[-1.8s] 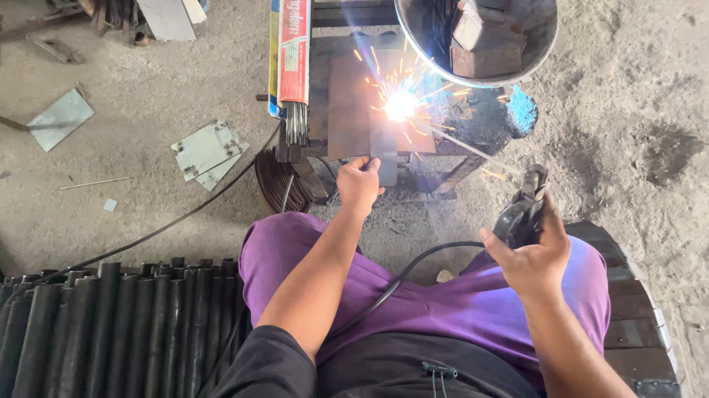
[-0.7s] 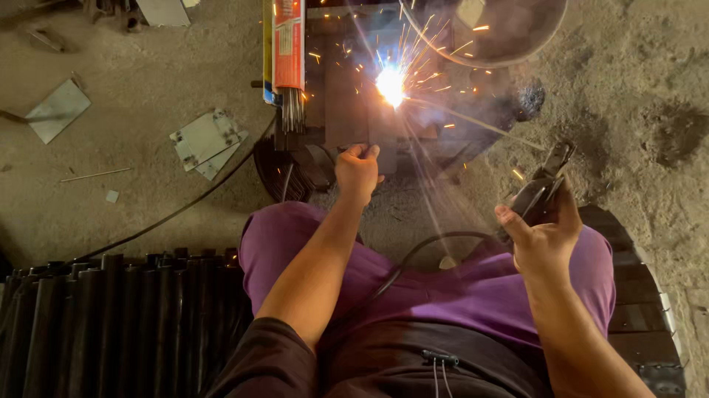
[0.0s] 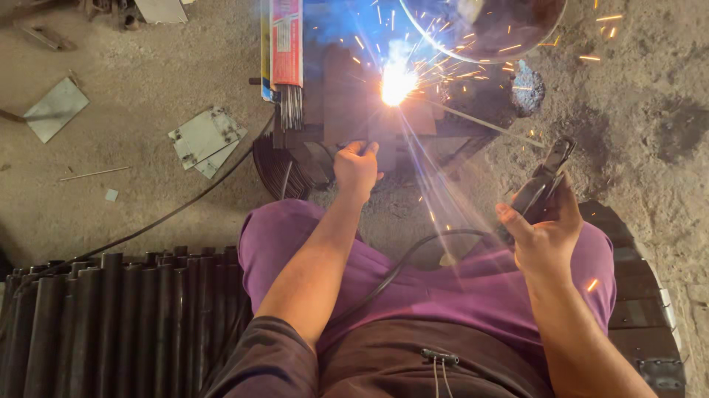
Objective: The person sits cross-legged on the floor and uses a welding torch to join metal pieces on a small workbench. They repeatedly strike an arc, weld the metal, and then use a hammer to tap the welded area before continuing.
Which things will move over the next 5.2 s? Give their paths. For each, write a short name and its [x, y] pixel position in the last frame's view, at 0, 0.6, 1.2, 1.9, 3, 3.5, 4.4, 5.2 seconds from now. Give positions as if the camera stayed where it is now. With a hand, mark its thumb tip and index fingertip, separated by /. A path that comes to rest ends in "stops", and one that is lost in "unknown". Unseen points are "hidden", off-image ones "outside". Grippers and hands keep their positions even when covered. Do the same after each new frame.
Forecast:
black welding electrode holder with rod: [539, 188] [541, 189] [541, 190] [473, 219] [304, 266] [302, 262] [301, 255] [296, 252]
narrow grey metal strip: [382, 135] [383, 134] [383, 135] [387, 130] [395, 120] [397, 126] [403, 129] hidden
left hand: [375, 144]/[372, 145] [378, 144]/[372, 144] [378, 144]/[375, 146] [381, 145]/[382, 148] [387, 151]/[397, 160] [388, 152]/[397, 160] [392, 148]/[397, 164] [381, 155]/[383, 159]
right hand: [499, 205]/[532, 180] [504, 207]/[534, 179] [502, 206]/[532, 173] [446, 244]/[476, 194] [302, 295]/[300, 236] [299, 289]/[297, 231] [296, 279]/[303, 220] [293, 278]/[297, 220]

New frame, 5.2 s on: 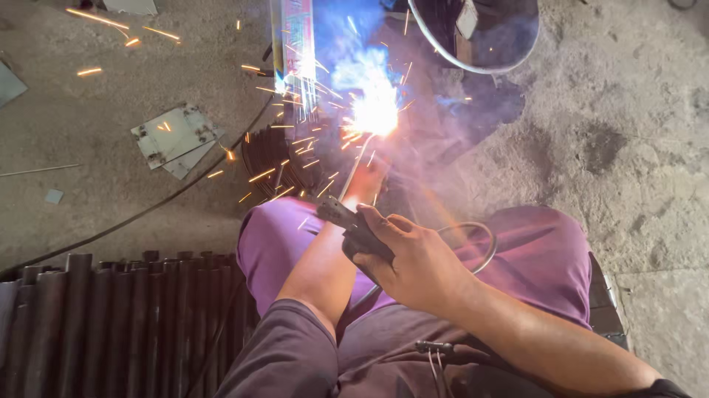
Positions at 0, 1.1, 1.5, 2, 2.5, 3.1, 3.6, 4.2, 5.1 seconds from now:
black welding electrode holder with rod: [361, 235] [399, 200] [572, 187] [541, 196] [531, 195] [502, 223] [542, 199] [524, 197] [528, 198]
narrow grey metal strip: hidden [390, 138] [386, 130] [379, 129] [373, 130] [373, 130] [371, 130] stops
left hand: [387, 159]/[386, 164] [391, 161]/[382, 174] [393, 165]/[371, 172] [388, 165]/[364, 175] [381, 166]/[361, 176] [381, 166]/[362, 177] [379, 165]/[358, 173] [379, 166]/[360, 175] [376, 162]/[355, 151]
right hand: [360, 260]/[360, 205] [392, 222]/[412, 170] [544, 185]/[571, 169] [518, 203]/[537, 180] [511, 201]/[528, 175] [484, 228]/[510, 193] [518, 202]/[538, 198] [502, 203]/[519, 196] [506, 209]/[522, 187]

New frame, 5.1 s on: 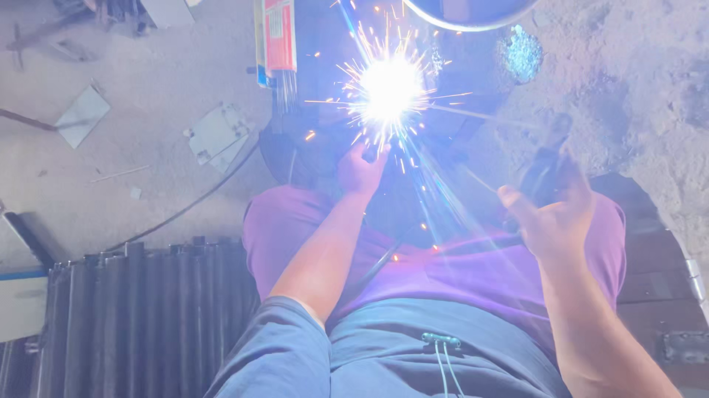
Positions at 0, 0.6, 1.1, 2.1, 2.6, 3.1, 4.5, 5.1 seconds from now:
black welding electrode holder with rod: [542, 172] [521, 180] [526, 179] [539, 166] [550, 164] [541, 164] [329, 223] [315, 200]
left hand: [388, 147]/[367, 139] [386, 148]/[367, 162] [386, 148]/[361, 148] [386, 145]/[365, 151] [389, 144]/[370, 156] [393, 143]/[374, 148] [432, 178]/[439, 174] [404, 156]/[422, 140]
right hand: [508, 190]/[535, 158] [490, 198]/[529, 154] [493, 195]/[519, 165] [515, 177]/[534, 157] [524, 168]/[544, 153] [520, 178]/[534, 150] [324, 244]/[321, 190] [312, 219]/[312, 168]

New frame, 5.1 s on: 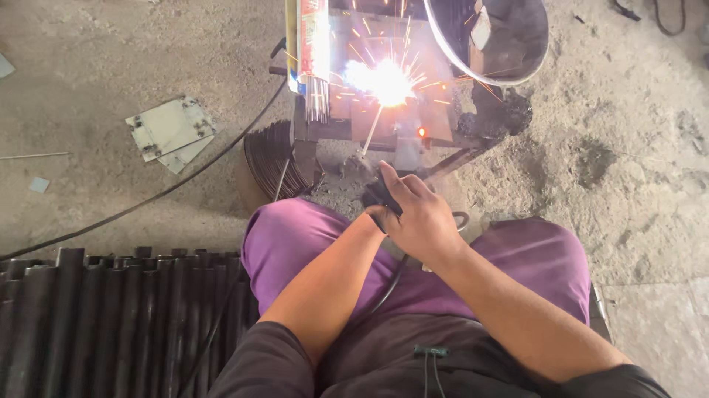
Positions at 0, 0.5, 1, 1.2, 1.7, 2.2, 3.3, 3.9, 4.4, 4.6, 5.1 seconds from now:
left hand: [399, 171]/[415, 161] [408, 176]/[419, 170] [405, 180]/[418, 171] [426, 194]/[428, 176] [422, 187]/[427, 180] [418, 207]/[422, 179] [398, 154]/[410, 147] unknown

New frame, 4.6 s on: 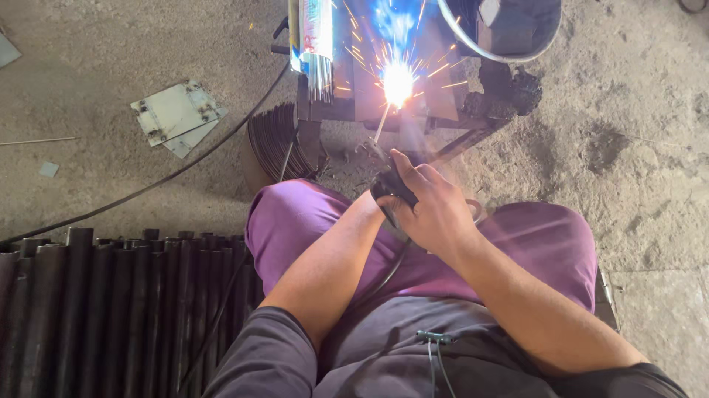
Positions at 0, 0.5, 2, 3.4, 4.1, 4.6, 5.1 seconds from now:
black welding electrode holder with rod: [391, 186] [391, 182] [436, 157] [506, 168] stops
right hand: [385, 202]/[398, 149] [380, 199]/[396, 146] [426, 176]/[437, 155] [487, 178]/[505, 154] [484, 176]/[503, 155] stops

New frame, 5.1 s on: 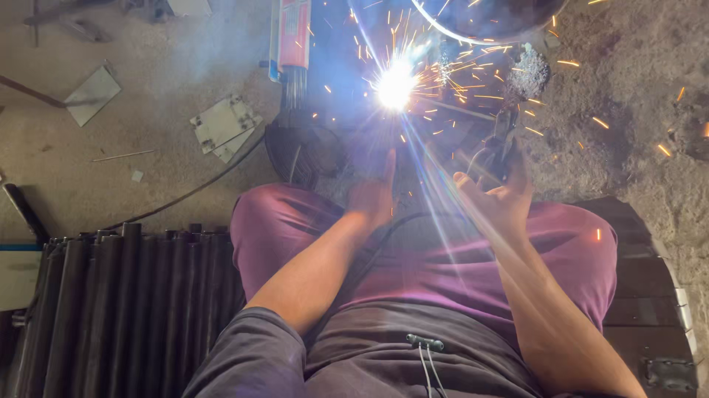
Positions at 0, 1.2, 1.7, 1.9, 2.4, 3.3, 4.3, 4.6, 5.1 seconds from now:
black welding electrode holder with rod: [495, 159] [490, 159] [561, 162] [538, 144] [504, 145] [482, 147] stops
narrow grey metal strip: [384, 122] [384, 122] [373, 117] [349, 138] [337, 119] [331, 113] [337, 109] stops
rusty square metal plate: [382, 75] [382, 75] [382, 75] [365, 96] [393, 107] [393, 100] stops
left hand: [394, 201]/[384, 150] [388, 169]/[387, 174] [359, 144]/[387, 150] [326, 163]/[349, 177] [313, 122]/[321, 144] [309, 141]/[314, 136] [312, 137]/[315, 139] [312, 134]/[315, 130] [312, 133]/[316, 131]
right hand: [462, 173]/[489, 142] [457, 172]/[484, 141] [589, 147]/[556, 143] [540, 145]/[532, 140] [468, 172]/[519, 130] [454, 174]/[490, 132] [456, 174]/[487, 135] stops

